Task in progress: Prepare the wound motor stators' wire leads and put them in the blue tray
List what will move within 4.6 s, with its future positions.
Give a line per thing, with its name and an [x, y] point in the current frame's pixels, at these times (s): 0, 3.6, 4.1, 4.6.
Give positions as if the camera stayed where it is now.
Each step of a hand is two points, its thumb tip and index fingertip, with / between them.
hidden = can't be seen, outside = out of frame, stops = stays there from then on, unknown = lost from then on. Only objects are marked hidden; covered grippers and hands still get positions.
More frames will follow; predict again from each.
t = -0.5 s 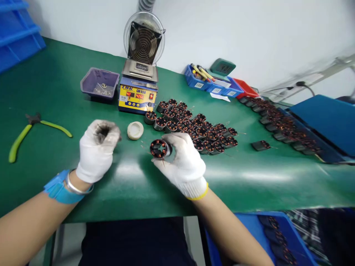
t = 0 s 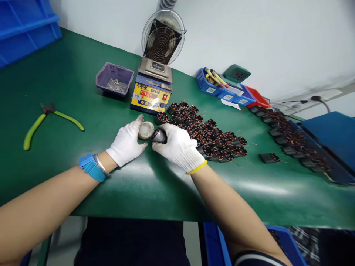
copper-wound motor stator: [159, 135] outside outside hidden
right hand: [156, 143]/[158, 132] outside outside [213, 175]/[225, 157]

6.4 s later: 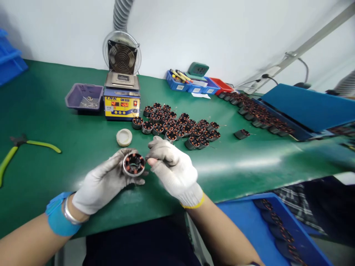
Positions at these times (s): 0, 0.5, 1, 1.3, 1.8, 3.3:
copper-wound motor stator: [134, 164] [132, 167] [134, 172] [129, 159] [138, 172] [142, 139]
right hand: [147, 162]/[146, 166] [132, 162]/[131, 169] [164, 148]/[164, 148] [133, 169]/[137, 155] [142, 171]/[136, 147] [136, 146]/[135, 137]

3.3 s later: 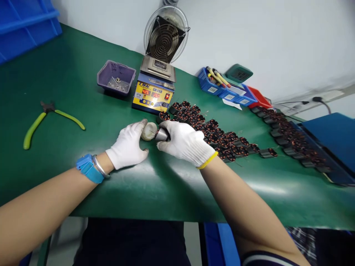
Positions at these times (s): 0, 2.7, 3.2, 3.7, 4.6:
copper-wound motor stator: [163, 134] outside outside hidden hidden
copper-wound motor stator: [217, 153] [217, 153] [217, 153] [217, 153] [157, 162]
right hand: [160, 142]/[160, 132] outside outside [222, 175]/[237, 156] [183, 167]/[180, 169]

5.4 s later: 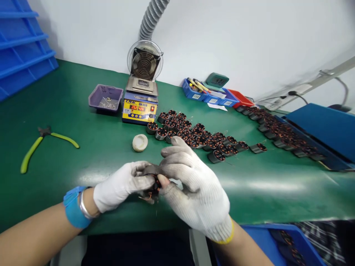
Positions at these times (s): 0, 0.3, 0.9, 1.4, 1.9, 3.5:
copper-wound motor stator: [152, 185] [146, 177] [160, 165] [160, 145] [153, 142] [151, 67]
left hand: [158, 176]/[159, 175] [150, 166]/[154, 174] [145, 164]/[136, 172] [135, 149]/[126, 136] [141, 158]/[135, 135] [137, 143]/[129, 128]
right hand: [161, 176]/[155, 179] [188, 172]/[185, 155] [165, 169]/[161, 155] [161, 150]/[160, 136] [152, 149]/[149, 136] [148, 57]/[154, 62]

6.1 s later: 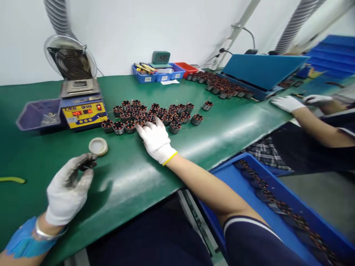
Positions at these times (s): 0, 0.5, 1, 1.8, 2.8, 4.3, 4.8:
copper-wound motor stator: [142, 130] [106, 175] [101, 193] [105, 182] [113, 168] [116, 139] [106, 108]
left hand: [94, 168]/[88, 158] [108, 179]/[112, 165] [82, 160]/[87, 187] [88, 173]/[111, 174] [92, 174]/[88, 181] [104, 164]/[93, 142] [103, 163]/[91, 142]
right hand: [143, 138]/[136, 126] [113, 172]/[110, 170] [92, 191]/[99, 194] unknown

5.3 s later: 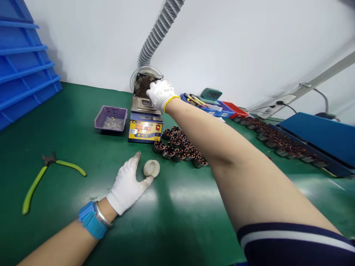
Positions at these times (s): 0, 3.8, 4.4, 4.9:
copper-wound motor stator: [159, 146] [159, 146] [158, 146] [155, 178]
left hand: [148, 174]/[140, 154] [138, 161]/[129, 151] [134, 161]/[122, 149] unknown
right hand: [148, 95]/[153, 96] [299, 263]/[321, 255] [160, 150]/[155, 137] [162, 190]/[162, 150]

